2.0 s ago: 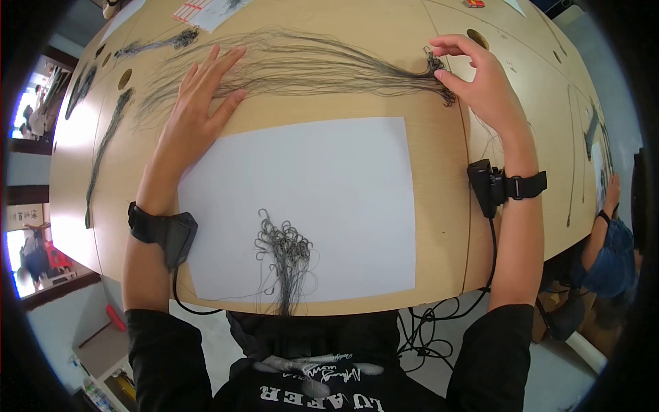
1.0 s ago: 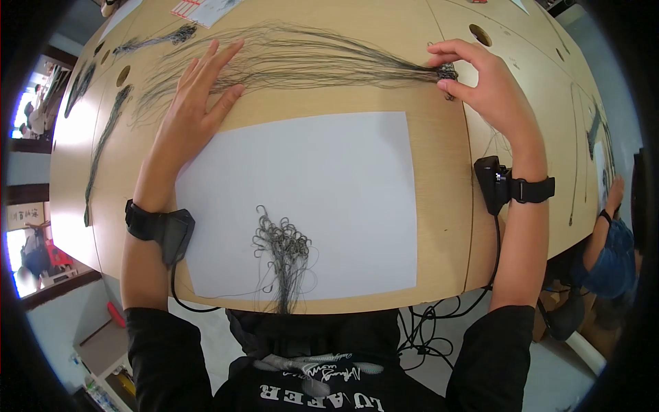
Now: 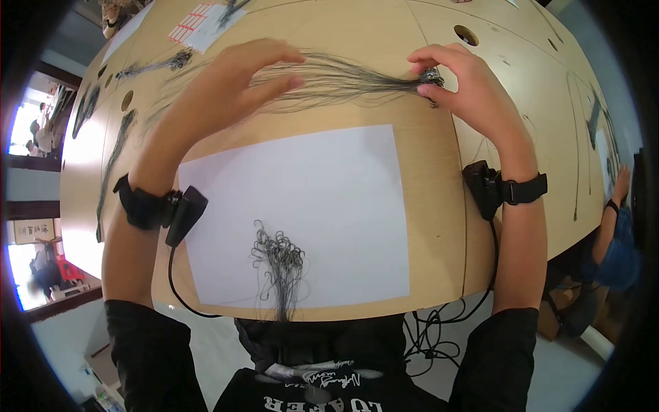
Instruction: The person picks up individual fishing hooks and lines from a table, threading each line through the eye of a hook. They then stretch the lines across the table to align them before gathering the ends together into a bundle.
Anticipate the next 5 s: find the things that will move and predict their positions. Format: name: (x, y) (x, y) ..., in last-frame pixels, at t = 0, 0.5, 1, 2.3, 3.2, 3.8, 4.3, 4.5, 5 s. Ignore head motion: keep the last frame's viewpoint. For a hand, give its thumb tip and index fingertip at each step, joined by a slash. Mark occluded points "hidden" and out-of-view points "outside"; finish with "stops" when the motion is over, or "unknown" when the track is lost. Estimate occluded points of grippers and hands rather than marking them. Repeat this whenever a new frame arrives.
long bundle of dark fishing lines with hooks: (317, 80) (340, 83) (343, 85) (333, 83) (342, 81) (366, 80) (270, 76) (328, 79) (261, 91)
left hand: (293, 80)/(298, 55) (361, 94)/(366, 75) (359, 101)/(366, 65) (352, 101)/(359, 56) (362, 95)/(365, 72) (390, 85)/(378, 71) (385, 85)/(383, 82) (313, 78)/(314, 73) (176, 113)/(175, 109)
right hand: (428, 85)/(420, 60) (425, 91)/(427, 53) (417, 94)/(425, 50) (424, 96)/(411, 56) (435, 84)/(426, 65) (437, 86)/(435, 68) stops

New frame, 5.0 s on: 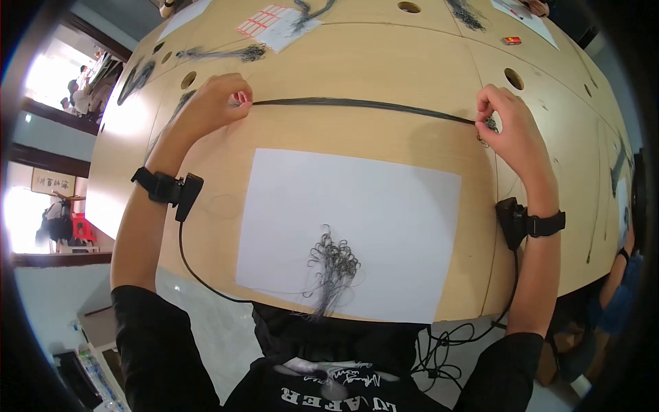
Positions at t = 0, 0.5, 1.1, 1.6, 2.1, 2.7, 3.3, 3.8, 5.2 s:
long bundle of dark fishing lines with hooks: (340, 102) (333, 103) (360, 105) (367, 110) (366, 111) (367, 109) (360, 104) (357, 104) (364, 106)
left hand: (248, 103)/(247, 99) (215, 114)/(213, 110) (288, 116)/(287, 103) (266, 112)/(262, 109) (257, 113)/(253, 112) (251, 115)/(248, 115) (238, 111)/(235, 109) (229, 115)/(226, 111) (258, 105)/(261, 92)
right hand: (485, 122)/(489, 110) (486, 122)/(489, 111) (487, 123)/(488, 111) (489, 125)/(490, 112) (493, 127)/(493, 111) (493, 122)/(494, 108) (492, 119)/(489, 104) (492, 119)/(493, 105) (504, 105)/(513, 100)

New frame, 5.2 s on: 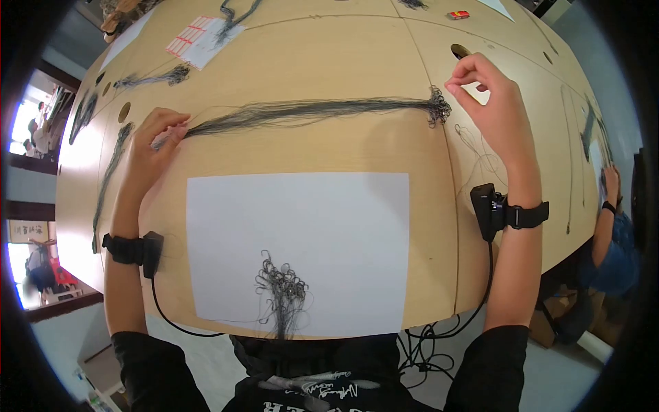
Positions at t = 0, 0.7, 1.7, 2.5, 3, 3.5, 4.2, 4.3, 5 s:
long bundle of dark fishing lines with hooks: (299, 109) (301, 108) (290, 93) (272, 78) stops
white sheet of paper: (299, 251) (299, 251) (299, 251) (299, 251) (299, 251) (296, 248) (295, 239) (295, 239) (297, 232)
left hand: (183, 132)/(185, 117) (184, 143)/(183, 123) (173, 129)/(173, 124) (166, 112)/(165, 107) (103, 138)/(117, 128) (204, 190)/(208, 182) (202, 180)/(211, 178) stops
right hand: (453, 86)/(463, 78) (436, 109)/(433, 88) (420, 80)/(415, 69) (417, 67)/(410, 53) (461, 52)/(462, 39) (394, 215)/(412, 201) (311, 305)/(300, 287) (314, 301)/(305, 286) (315, 288)/(309, 280)

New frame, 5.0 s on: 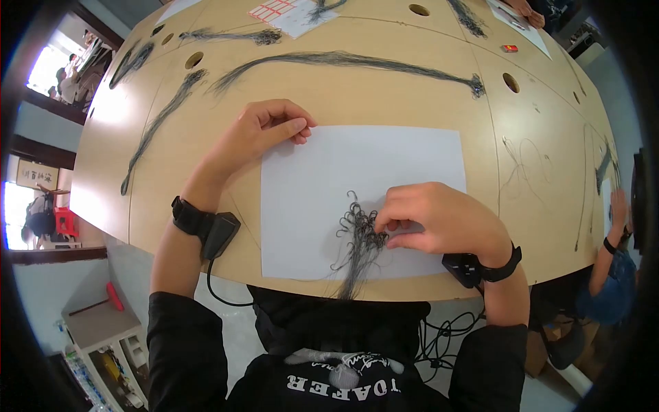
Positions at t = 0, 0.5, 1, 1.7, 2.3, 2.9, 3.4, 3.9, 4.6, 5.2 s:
single fishing hook with thin line: hidden (380, 248) (398, 238) (374, 157) (352, 91) stops
left hand: (303, 124)/(309, 127) (304, 127)/(310, 127) (307, 128)/(312, 125) (369, 193)/(359, 215) (234, 87)/(233, 90) (231, 94)/(231, 92) (227, 95)/(225, 93) (257, 66)/(255, 68) (279, 106)/(272, 102) (357, 187)/(356, 182)
right hand: (393, 243)/(391, 234) (394, 243)/(392, 237) (426, 221)/(428, 212) (467, 106)/(462, 105) (476, 110)/(477, 110) (476, 106)/(477, 106) (480, 105)/(481, 108) (471, 79)/(466, 85) (441, 166)/(438, 155) (411, 234)/(413, 225)

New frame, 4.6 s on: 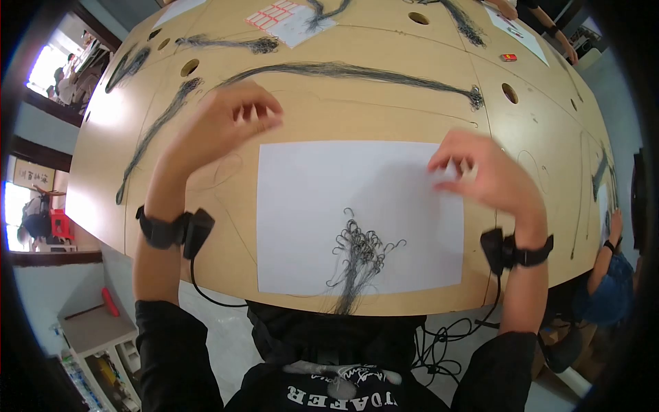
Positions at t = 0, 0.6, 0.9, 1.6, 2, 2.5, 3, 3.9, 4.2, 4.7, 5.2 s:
single fishing hook with thin line: (385, 253) (386, 257) (392, 247) (355, 104) (359, 104) (359, 100) (358, 99) (357, 99) (357, 100) (348, 99) (348, 99)
left hand: (277, 121)/(270, 115) (355, 205)/(355, 199) (387, 242)/(395, 213) (205, 87)/(206, 99) (229, 101)/(225, 100) (228, 101)/(227, 95) (224, 102)/(225, 98) (231, 101)/(229, 94) (233, 104)/(231, 99) (240, 94)/(240, 92) (287, 116)/(295, 130)
right hand: (439, 182)/(436, 171) (408, 249)/(410, 240) (407, 244)/(413, 233) (483, 122)/(483, 123) (479, 121)/(478, 120) (483, 120)/(481, 124) (478, 127)/(479, 125) (481, 123)/(482, 124) (481, 125)/(482, 126) (465, 136)/(465, 130) (360, 211)/(352, 198)

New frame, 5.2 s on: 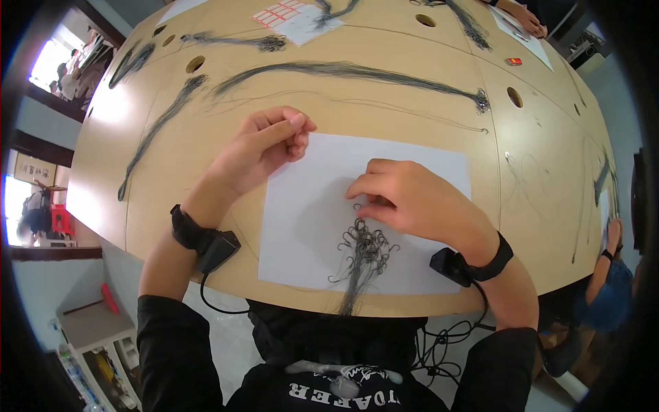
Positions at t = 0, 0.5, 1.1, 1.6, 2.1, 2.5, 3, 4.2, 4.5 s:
single fishing hook with thin line: (358, 216) (358, 216) (367, 212) (361, 214) (362, 215) (369, 198) (381, 193) (374, 103) (373, 104)
left hand: (296, 115)/(304, 130) (304, 127)/(316, 134) (314, 136)/(323, 142) (316, 138)/(326, 146) (315, 138)/(324, 146) (316, 140)/(328, 146) (375, 157)/(393, 163) (241, 85)/(241, 85) (243, 93)/(241, 91)
right hand: (368, 213)/(360, 200) (366, 211)/(365, 204) (383, 204)/(379, 200) (369, 205)/(380, 198) (374, 203)/(381, 195) (381, 171)/(381, 166) (407, 154)/(403, 148) (492, 127)/(490, 128) (488, 128)/(489, 128)

